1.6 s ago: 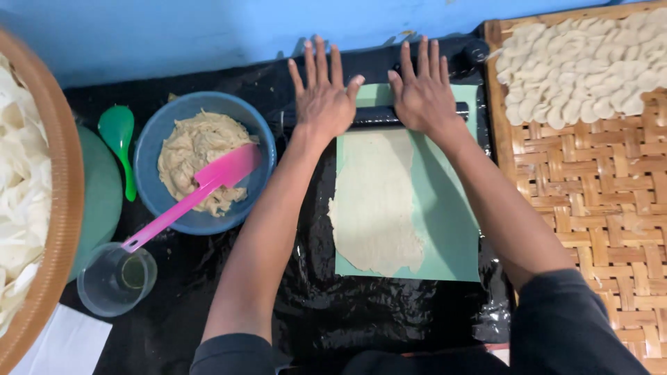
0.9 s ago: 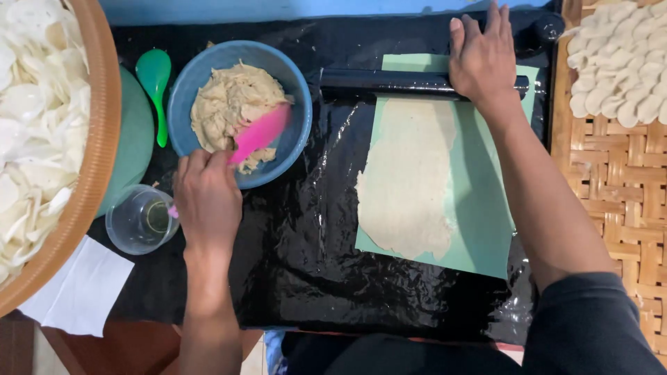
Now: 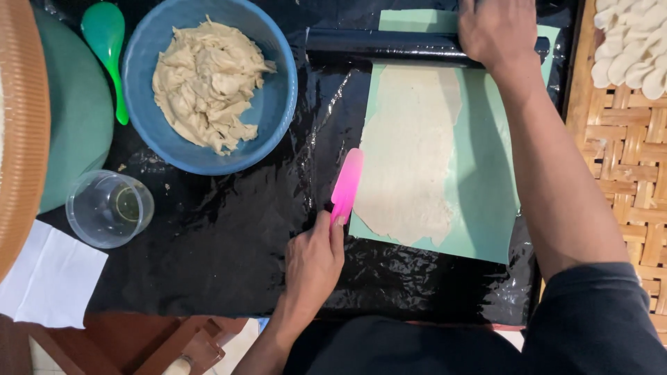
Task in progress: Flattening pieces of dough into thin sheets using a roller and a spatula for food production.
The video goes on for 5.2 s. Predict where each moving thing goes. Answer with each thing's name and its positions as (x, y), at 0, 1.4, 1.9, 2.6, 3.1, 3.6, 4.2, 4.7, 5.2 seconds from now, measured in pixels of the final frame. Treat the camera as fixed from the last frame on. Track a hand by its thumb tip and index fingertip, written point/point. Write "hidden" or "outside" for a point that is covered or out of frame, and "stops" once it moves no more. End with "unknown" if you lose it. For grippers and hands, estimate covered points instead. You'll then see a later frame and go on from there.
black rolling pin: (427, 47) (428, 43) (425, 50) (424, 49) (423, 49) (422, 48) (434, 50) (451, 10) (428, 60)
pink spatula: (338, 219) (338, 180) (332, 179) (318, 208) (386, 190) (415, 202) (288, 192) (296, 180) (296, 180)
left hand: (341, 220)/(332, 231) (345, 177)/(334, 192) (337, 173)/(328, 190) (318, 195)/(314, 220) (386, 192)/(374, 194) (395, 216)/(423, 180) (297, 210)/(286, 176) (357, 145)/(338, 103) (402, 67)/(405, 32)
right hand: (479, 8)/(479, 5) outside outside outside outside outside (487, 65)/(503, 25) (501, 69)/(530, 40) (473, 91)/(504, 52)

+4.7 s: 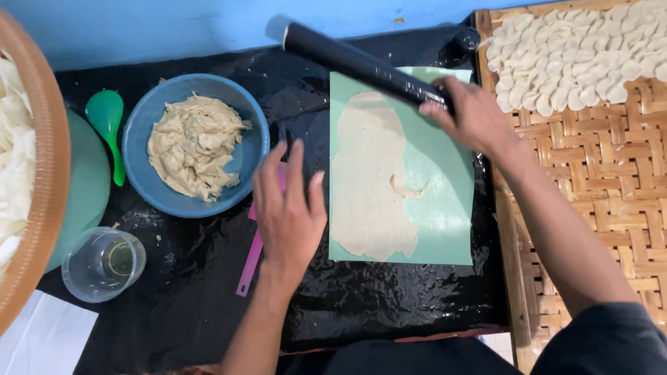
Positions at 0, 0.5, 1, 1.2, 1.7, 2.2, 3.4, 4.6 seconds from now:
black rolling pin: (377, 72) (367, 108) (364, 85) (363, 94) (364, 124) (362, 98) (363, 91) (359, 175)
left hand: (316, 174)/(295, 142) (349, 115)/(346, 90) (352, 88)/(339, 53) (347, 108)/(339, 71) (355, 161)/(347, 123) (350, 111)/(340, 73) (350, 61)/(328, 29) (354, 202)/(335, 175)
right hand: (421, 108)/(439, 86) (406, 126)/(423, 96) (406, 83)/(418, 43) (411, 102)/(421, 62) (417, 154)/(419, 122) (403, 106)/(412, 70) (398, 62)/(415, 35) (444, 194)/(449, 168)

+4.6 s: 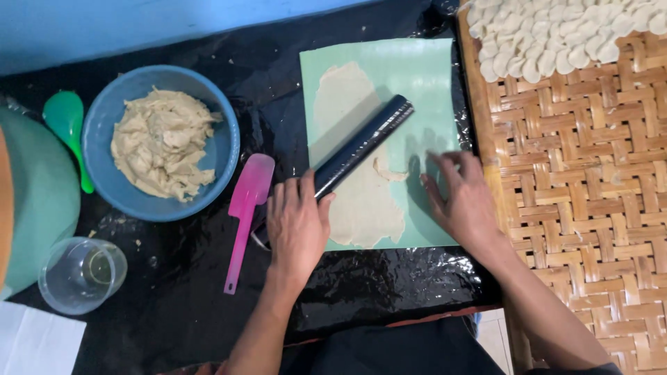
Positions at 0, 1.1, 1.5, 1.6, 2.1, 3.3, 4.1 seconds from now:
black rolling pin: (339, 167) (375, 146) (377, 200) (379, 205) (379, 163) (376, 168) (375, 170)
pink spatula: (247, 217) (247, 217) (247, 217) (247, 217) (224, 246) (112, 154) (205, 207)
blue bowl of dough: (160, 143) (160, 143) (160, 143) (160, 143) (160, 143) (147, 153) (169, 139)
left hand: (333, 196)/(311, 170) (358, 104)/(329, 67) (359, 217)/(336, 175) (322, 226)/(300, 192) (234, 259)/(225, 247) (184, 124)/(175, 125) (210, 201)/(209, 201)
right hand: (427, 180)/(431, 153) (427, 78)/(440, 53) (423, 202)/(448, 159) (424, 208)/(453, 166) (427, 122)/(444, 93) (230, 134)/(219, 106) (373, 165)/(371, 106)

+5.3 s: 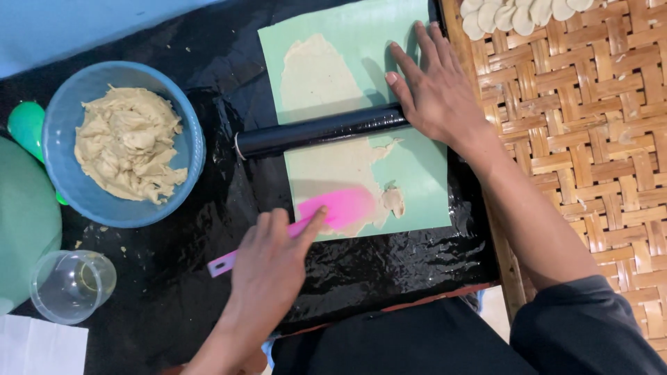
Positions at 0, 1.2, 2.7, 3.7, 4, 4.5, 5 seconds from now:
pink spatula: (297, 227) (77, 90) (138, 140) (148, 131) (134, 113) (328, 222) (347, 233)
left hand: (292, 247)/(327, 209) (103, 94)/(101, 81) (164, 124)/(147, 111) (173, 111)/(160, 113) (155, 104)/(152, 126) (325, 229)/(325, 209) (343, 262)/(349, 209)
right hand: (392, 76)/(394, 43) (388, 80)/(385, 67) (384, 85)/(382, 71) (384, 84)/(381, 69) (384, 83)/(381, 69) (388, 84)/(386, 70) (388, 84)/(389, 70)

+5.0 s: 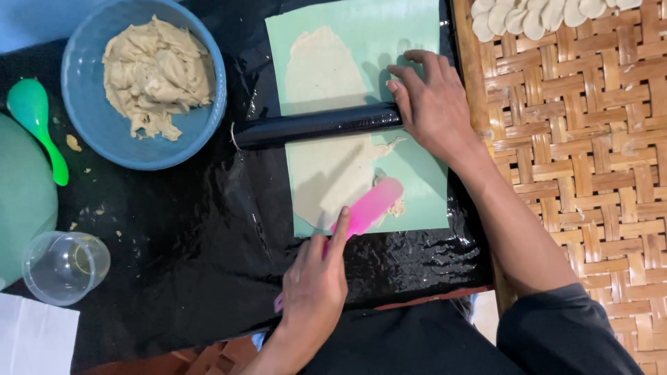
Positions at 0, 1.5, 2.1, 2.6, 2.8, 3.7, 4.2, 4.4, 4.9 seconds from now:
black rolling pin: (338, 123) (337, 123) (337, 121) (336, 122) (337, 127) (307, 193) (312, 198) (331, 203) (341, 186)
pink spatula: (342, 233) (354, 238) (372, 229) (367, 244) (338, 236) (206, 236) stops
light green plastic sheet: (363, 117) (363, 117) (363, 117) (363, 117) (363, 117) (360, 124) (320, 114) stops
left hand: (337, 262)/(345, 209) (373, 249)/(378, 194) (378, 240)/(385, 184) (373, 257)/(378, 205) (353, 251)/(353, 194) (302, 211)/(295, 174) (301, 218)/(289, 182) (326, 220)/(319, 187) (347, 180)/(319, 139)
right hand: (392, 86)/(393, 72) (391, 86)/(391, 70) (388, 86)/(390, 72) (389, 88)/(389, 73) (384, 98)/(388, 79) (429, 167)/(444, 129) (424, 146)/(420, 119) (415, 168)/(411, 144) (375, 159)/(382, 117)

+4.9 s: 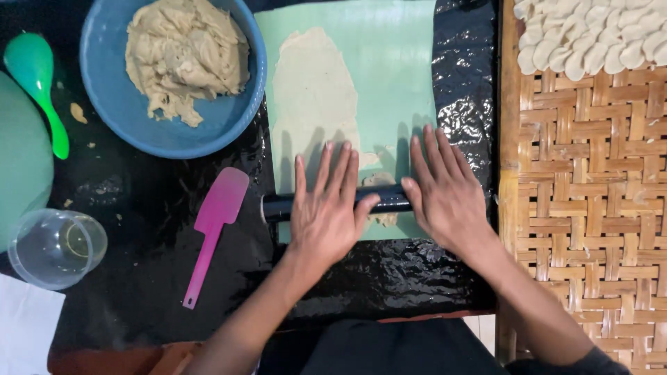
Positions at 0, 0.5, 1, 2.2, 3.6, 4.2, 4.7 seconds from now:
black rolling pin: (368, 200) (369, 189) (371, 214) (379, 213) (377, 207) (384, 174) (389, 159)
left hand: (376, 196)/(351, 149) (364, 202)/(354, 165) (362, 230)/(359, 189) (371, 217)/(350, 167) (367, 213)/(356, 169) (362, 168)/(345, 123) (372, 117)/(346, 58)
right hand: (406, 177)/(418, 135) (428, 139)/(438, 108) (413, 198)/(429, 158) (414, 218)/(433, 174) (412, 198)/(441, 156) (408, 164)/(424, 123) (422, 104)/(448, 59)

